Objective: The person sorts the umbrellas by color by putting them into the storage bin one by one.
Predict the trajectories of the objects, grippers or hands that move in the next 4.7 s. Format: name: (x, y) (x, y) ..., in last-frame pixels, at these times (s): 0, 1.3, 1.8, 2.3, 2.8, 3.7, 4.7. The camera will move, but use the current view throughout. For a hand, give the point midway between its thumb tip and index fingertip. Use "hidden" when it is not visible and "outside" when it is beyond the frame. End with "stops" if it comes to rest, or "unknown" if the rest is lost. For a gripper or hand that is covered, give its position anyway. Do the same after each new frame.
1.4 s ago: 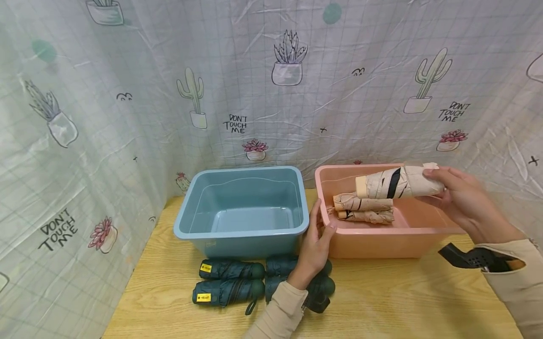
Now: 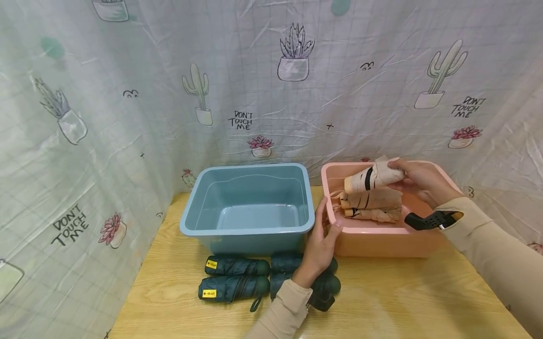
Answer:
beige folded umbrella with black stripes: (372, 177) (370, 187) stops
left hand: (332, 209) (332, 208) (331, 209) (331, 209) (330, 208) (323, 254) (183, 204)
right hand: (387, 164) (386, 176) (398, 167) (390, 164) (391, 181) (376, 233) (331, 279)

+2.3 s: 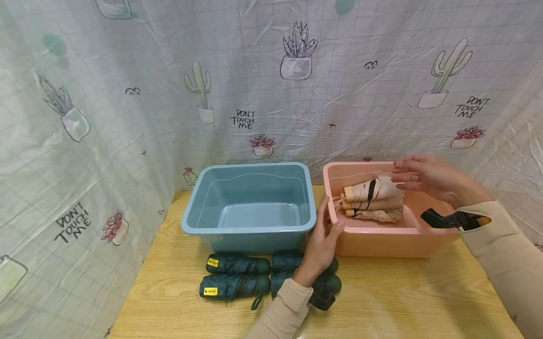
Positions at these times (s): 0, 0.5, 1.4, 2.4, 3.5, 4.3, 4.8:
dark green folded umbrella: (317, 284) (317, 284) (317, 284) (317, 284) (306, 285) (302, 281) (302, 281)
left hand: (333, 208) (333, 208) (325, 254) (185, 203) (189, 207) stops
right hand: (393, 164) (394, 181) (379, 234) (332, 279) (328, 290) (323, 278) (322, 276)

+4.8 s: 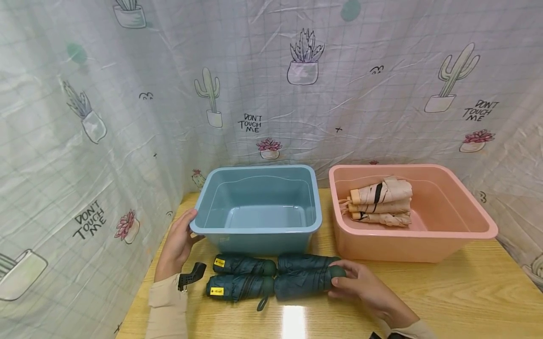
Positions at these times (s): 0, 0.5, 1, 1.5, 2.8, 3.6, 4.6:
dark green folded umbrella: (309, 282) (308, 281) (309, 281) (306, 278) (298, 251) (292, 221) (281, 190)
right hand: (328, 278) (327, 273) (325, 276) (326, 273) (323, 243) (320, 212) (305, 178)

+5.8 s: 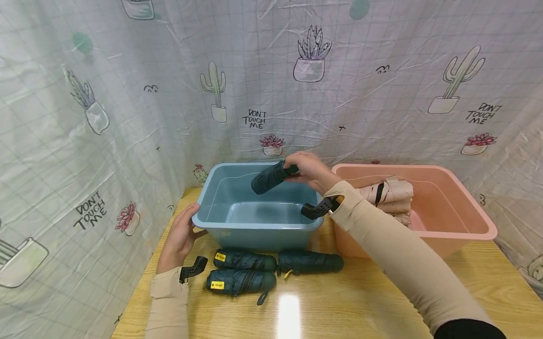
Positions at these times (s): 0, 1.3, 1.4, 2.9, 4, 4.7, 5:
dark green folded umbrella: (272, 176) (264, 195) (263, 196) (281, 205) stops
right hand: (283, 163) (266, 185) (265, 186) (272, 181) (323, 240) (326, 267) (327, 268)

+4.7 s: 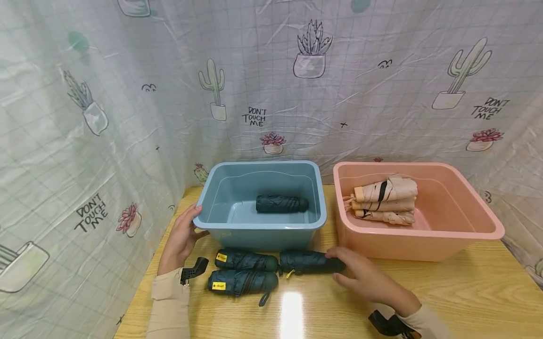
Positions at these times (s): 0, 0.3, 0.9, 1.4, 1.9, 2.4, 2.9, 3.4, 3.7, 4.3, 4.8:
dark green folded umbrella: (312, 262) (312, 263) (313, 266) (314, 266) (313, 263) (312, 262) (312, 259) (311, 259) (309, 258) (311, 250) (312, 243)
right hand: (327, 267) (328, 268) (329, 269) (328, 273) (329, 267) (329, 263) (328, 256) (323, 256) (320, 254) (324, 245) (328, 235)

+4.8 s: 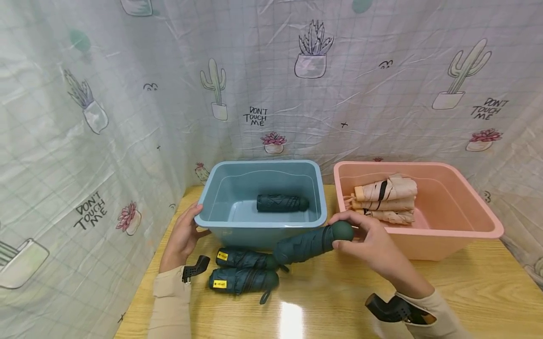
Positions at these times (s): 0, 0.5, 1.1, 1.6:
dark green folded umbrella: (313, 242) (309, 224) (299, 203) (294, 186)
right hand: (329, 234) (328, 214) (321, 191) (314, 172)

